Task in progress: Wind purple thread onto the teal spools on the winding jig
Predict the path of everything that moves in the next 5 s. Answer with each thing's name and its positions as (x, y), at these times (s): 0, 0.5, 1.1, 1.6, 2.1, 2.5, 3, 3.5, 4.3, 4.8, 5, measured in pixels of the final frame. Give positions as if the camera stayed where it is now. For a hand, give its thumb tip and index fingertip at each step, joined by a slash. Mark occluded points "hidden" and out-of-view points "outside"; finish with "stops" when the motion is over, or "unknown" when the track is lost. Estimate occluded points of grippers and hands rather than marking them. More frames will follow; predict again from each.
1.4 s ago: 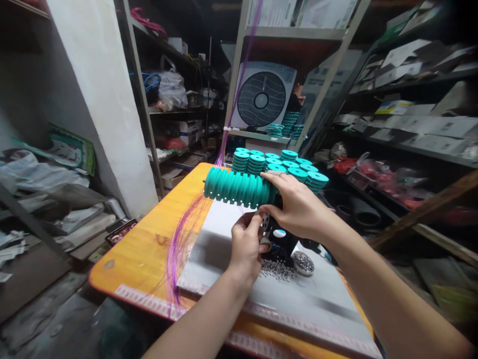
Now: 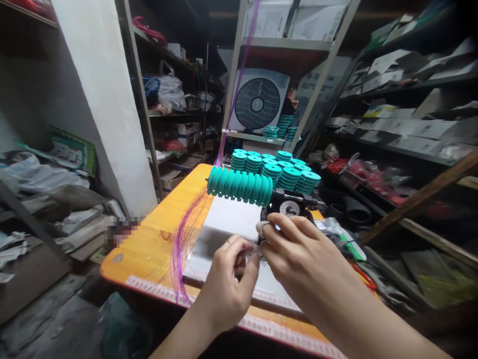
thin purple thread strands: (255, 247) (250, 242) (251, 208) (252, 205) (253, 204) (251, 205) (243, 213) (238, 221) (249, 241) (246, 245) (246, 244)
left hand: (261, 253)/(261, 263) (252, 242)/(248, 259) (255, 208)/(255, 217) (256, 204)/(256, 213) (255, 203)/(256, 210) (255, 203)/(252, 212) (247, 210)/(256, 213) (240, 223)/(253, 226) (252, 243)/(257, 252) (245, 243)/(243, 262) (246, 242)/(242, 261)
right hand: (265, 247)/(265, 249) (264, 248)/(251, 244) (270, 205)/(261, 179) (269, 206)/(257, 176) (269, 206)/(257, 177) (255, 198)/(250, 171) (254, 197)/(249, 170) (253, 196)/(246, 168) (257, 238)/(253, 245) (258, 248)/(256, 245) (255, 249)/(256, 243)

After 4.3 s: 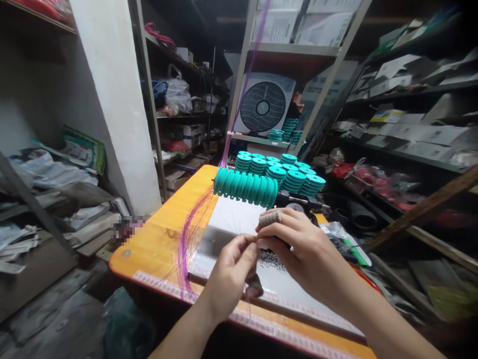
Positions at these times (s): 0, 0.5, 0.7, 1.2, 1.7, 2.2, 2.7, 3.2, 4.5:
thin purple thread strands: (255, 239) (251, 244) (252, 243) (255, 242) (248, 235) (252, 235) (247, 203) (249, 203) (241, 230)
left hand: (258, 241)/(263, 251) (251, 242)/(249, 260) (252, 241)/(248, 260) (255, 243)/(250, 258) (249, 234)/(246, 251) (252, 236)/(251, 251) (251, 202)/(252, 210) (252, 203)/(251, 209) (244, 233)/(252, 251)
right hand: (263, 237)/(259, 243) (263, 248)/(261, 245) (261, 249)/(261, 243) (263, 246)/(254, 245) (260, 243)/(249, 240) (260, 236)/(255, 240) (267, 206)/(255, 174) (252, 196)/(253, 171) (242, 224)/(239, 230)

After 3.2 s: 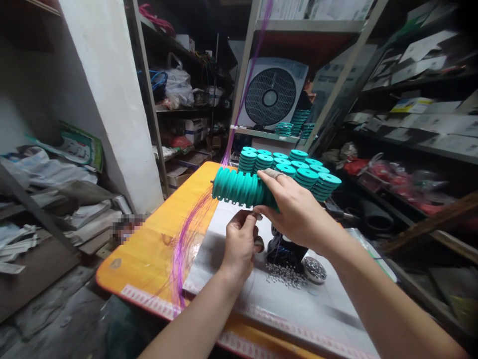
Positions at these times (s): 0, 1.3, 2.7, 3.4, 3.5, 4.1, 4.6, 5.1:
thin purple thread strands: (253, 211) (243, 254) (240, 259) (236, 258) (239, 258) (245, 212) (244, 211) (234, 216)
left hand: (258, 212)/(256, 218) (248, 259)/(258, 281) (241, 259)/(242, 272) (238, 259)/(235, 275) (240, 260)/(237, 276) (250, 212)/(247, 216) (249, 210)/(246, 215) (239, 214)/(248, 216)
right hand: (258, 203)/(259, 172) (245, 250)/(241, 255) (252, 259)/(247, 261) (250, 268)/(231, 267) (252, 265)/(239, 269) (262, 212)/(250, 176) (248, 203)/(249, 170) (249, 190)/(243, 170)

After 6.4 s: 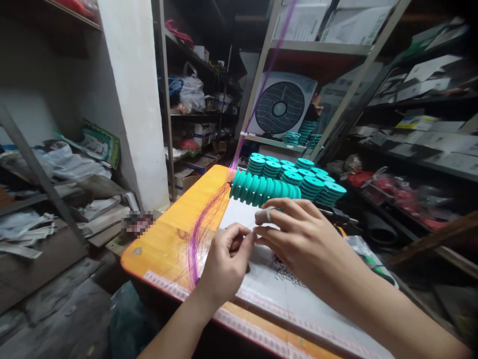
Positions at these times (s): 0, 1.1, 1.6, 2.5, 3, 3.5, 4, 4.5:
thin purple thread strands: (253, 232) (239, 209) (251, 205) (252, 206) (231, 222) (230, 228) (248, 237) (244, 231)
left hand: (255, 233)/(256, 246) (243, 207)/(244, 214) (254, 207)/(256, 212) (254, 205)/(257, 210) (224, 223)/(232, 219) (217, 221)/(228, 216) (259, 242)/(269, 261) (243, 228)/(244, 242)
right hand: (258, 242)/(256, 240) (278, 181)/(267, 167) (276, 197)/(263, 176) (259, 196)/(258, 172) (260, 221)/(249, 203) (250, 238)/(233, 228) (246, 216)/(242, 216) (253, 230)/(250, 238)

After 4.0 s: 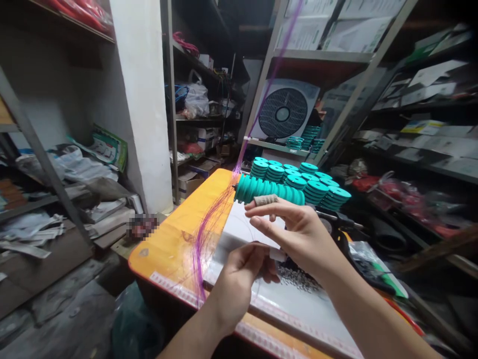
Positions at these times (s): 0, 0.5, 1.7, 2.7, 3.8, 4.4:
row of teal spools: (270, 192) (270, 192) (263, 193) (259, 192) (265, 189) (265, 189)
thin purple thread strands: (254, 239) (249, 233) (245, 209) (250, 209) (238, 221) (241, 229)
left hand: (265, 244)/(275, 263) (249, 230)/(250, 244) (248, 208)/(246, 216) (254, 207)/(253, 211) (238, 223)/(248, 221) (242, 229)/(243, 242)
right hand: (253, 219)/(248, 219) (258, 233)/(256, 241) (271, 202)/(263, 175) (253, 203)/(256, 173) (245, 222)/(233, 210) (249, 228)/(243, 232)

